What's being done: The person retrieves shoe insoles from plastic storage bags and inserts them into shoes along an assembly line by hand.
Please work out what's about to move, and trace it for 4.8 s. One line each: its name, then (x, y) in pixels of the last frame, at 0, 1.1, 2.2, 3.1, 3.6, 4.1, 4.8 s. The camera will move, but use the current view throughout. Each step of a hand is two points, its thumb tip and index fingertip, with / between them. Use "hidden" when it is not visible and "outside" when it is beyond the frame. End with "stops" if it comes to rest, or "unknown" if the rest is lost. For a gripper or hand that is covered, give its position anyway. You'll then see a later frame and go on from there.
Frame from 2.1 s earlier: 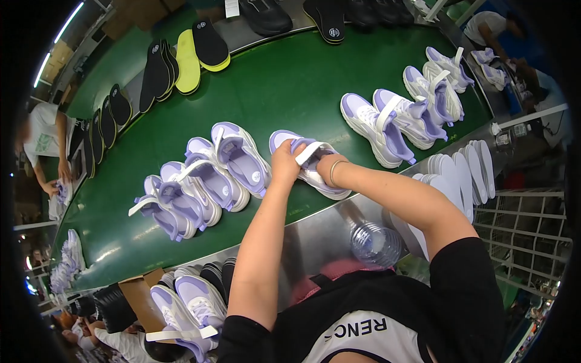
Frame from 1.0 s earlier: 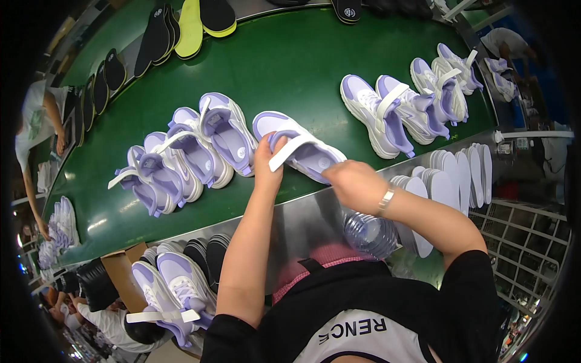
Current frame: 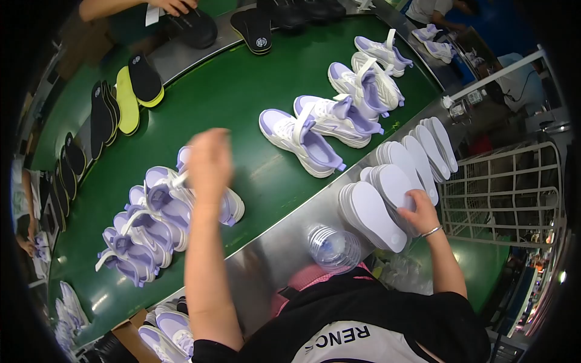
white and purple sneaker: (300, 142) (258, 167) (263, 168) (265, 167) (262, 168) (259, 167) (230, 168)
white and purple sneaker: (354, 89) (354, 89) (354, 89) (354, 89) (354, 89) (354, 89) (340, 87)
pale lavender insole: (399, 189) (268, 174) (271, 173) (280, 172) hidden hidden (238, 183)
left hand: (229, 145)/(227, 139) (248, 162)/(241, 161) (249, 160)/(241, 161) (252, 164)/(242, 162) (251, 165)/(242, 164) (256, 167)/(245, 160) (296, 160)/(279, 142)
right hand: (402, 209)/(409, 194) (283, 189)/(284, 179) (289, 183)/(291, 180) (305, 192)/(299, 189) (286, 183)/(285, 183) (283, 187)/(281, 187) (356, 122)/(360, 116)

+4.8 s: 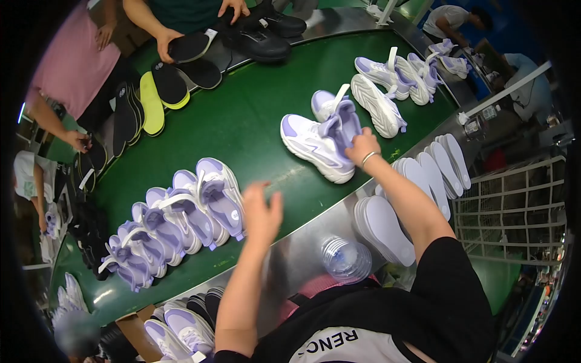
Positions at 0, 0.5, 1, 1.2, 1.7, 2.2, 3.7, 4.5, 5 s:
white and purple sneaker: (318, 149) (281, 182) (281, 187) (277, 188) (267, 189) (270, 188) (276, 181) stops
white and purple sneaker: (334, 114) (303, 152) (303, 152) (303, 152) (303, 152) (303, 152) (312, 158) (306, 167) (305, 167)
pale lavender insole: (386, 227) (390, 226) (384, 212) (315, 196) (294, 191) hidden (264, 191) stops
pale lavender insole: hidden hidden hidden hidden hidden (416, 195) (426, 194) (326, 172) (315, 169)
left hand: (276, 197)/(260, 179) (285, 176)/(269, 165) (268, 161)/(271, 168) (266, 163)/(270, 169) (263, 164)/(269, 168) (265, 165)/(269, 169) (295, 140)/(278, 125) (302, 154)/(294, 156) (304, 153)/(296, 155)
right hand: (347, 153)/(353, 146) (377, 219)/(385, 206) (386, 236)/(393, 227) (338, 213)/(337, 209) (313, 207)/(314, 198) (297, 195)/(298, 196) (424, 215)/(434, 203) (341, 182)/(343, 174) (328, 177)/(327, 177)

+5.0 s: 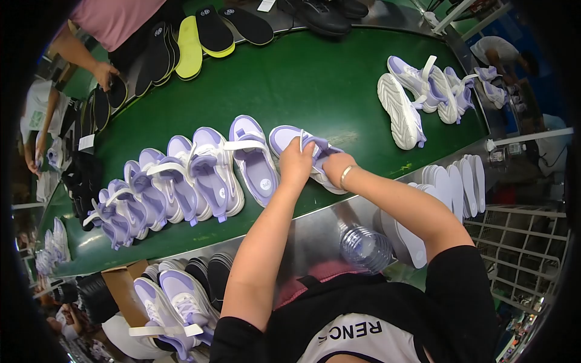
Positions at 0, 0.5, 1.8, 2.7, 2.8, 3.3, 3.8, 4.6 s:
white and purple sneaker: (254, 159) (254, 159) (256, 157) (263, 161) (259, 157) (235, 133) (233, 142) (233, 142)
white and purple sneaker: (310, 158) (313, 159) (314, 156) (304, 153) (323, 160) (287, 143) (272, 146) (272, 146)
white and purple sneaker: (400, 111) (400, 111) (400, 111) (400, 111) (400, 111) (399, 112) (398, 85) (346, 139)
white and purple sneaker: (412, 82) (412, 82) (412, 82) (412, 82) (412, 82) (412, 82) (414, 73) (371, 130)
pale lavender insole: (320, 162) (324, 164) (331, 169) (331, 169) (331, 169) (286, 162) (279, 161) (279, 161)
left hand: (311, 143)/(303, 144) (312, 142)/(303, 143) (271, 189)/(264, 179) (284, 184)/(257, 172) (316, 180)/(275, 159) (275, 148)/(254, 123) (315, 162)/(304, 142) (354, 121)/(343, 118)
right hand: (333, 174)/(331, 174) (339, 181)/(335, 176) (274, 188)/(275, 181) (322, 178)/(318, 162) (350, 158)/(353, 147) (415, 125)/(423, 125) (419, 104)/(425, 98) (426, 227)/(437, 214)

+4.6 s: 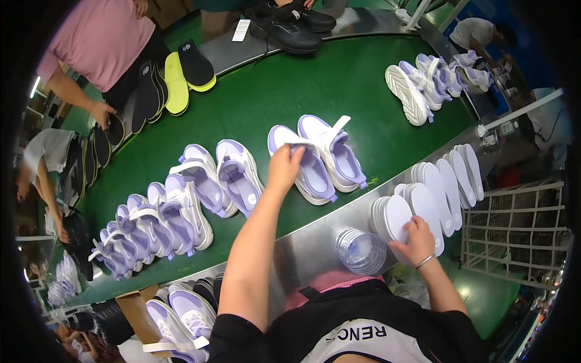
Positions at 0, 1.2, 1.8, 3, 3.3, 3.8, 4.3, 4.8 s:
white and purple sneaker: (300, 164) (292, 179) (291, 179) (288, 189) (292, 178) (275, 169) stops
white and purple sneaker: (331, 152) (331, 152) (331, 152) (331, 152) (331, 152) (337, 157) (330, 166) (326, 164)
pale lavender insole: (400, 225) (306, 186) hidden (305, 201) (307, 187) (282, 182) stops
pale lavender insole: hidden hidden hidden hidden (433, 199) (438, 200) (407, 193) (351, 170)
left hand: (300, 148)/(292, 146) (285, 157)/(283, 165) (284, 159)/(284, 168) (287, 200)/(273, 185) (289, 181)/(279, 166) (329, 146)/(314, 125) (328, 147)/(323, 149) (321, 146)/(312, 148)
right hand: (396, 240)/(407, 225) (327, 204)/(328, 198) (315, 192)/(314, 191) (324, 203)/(315, 192) (324, 209)/(315, 198) (438, 213)/(445, 202) (414, 195)/(414, 201) (372, 189)/(375, 183)

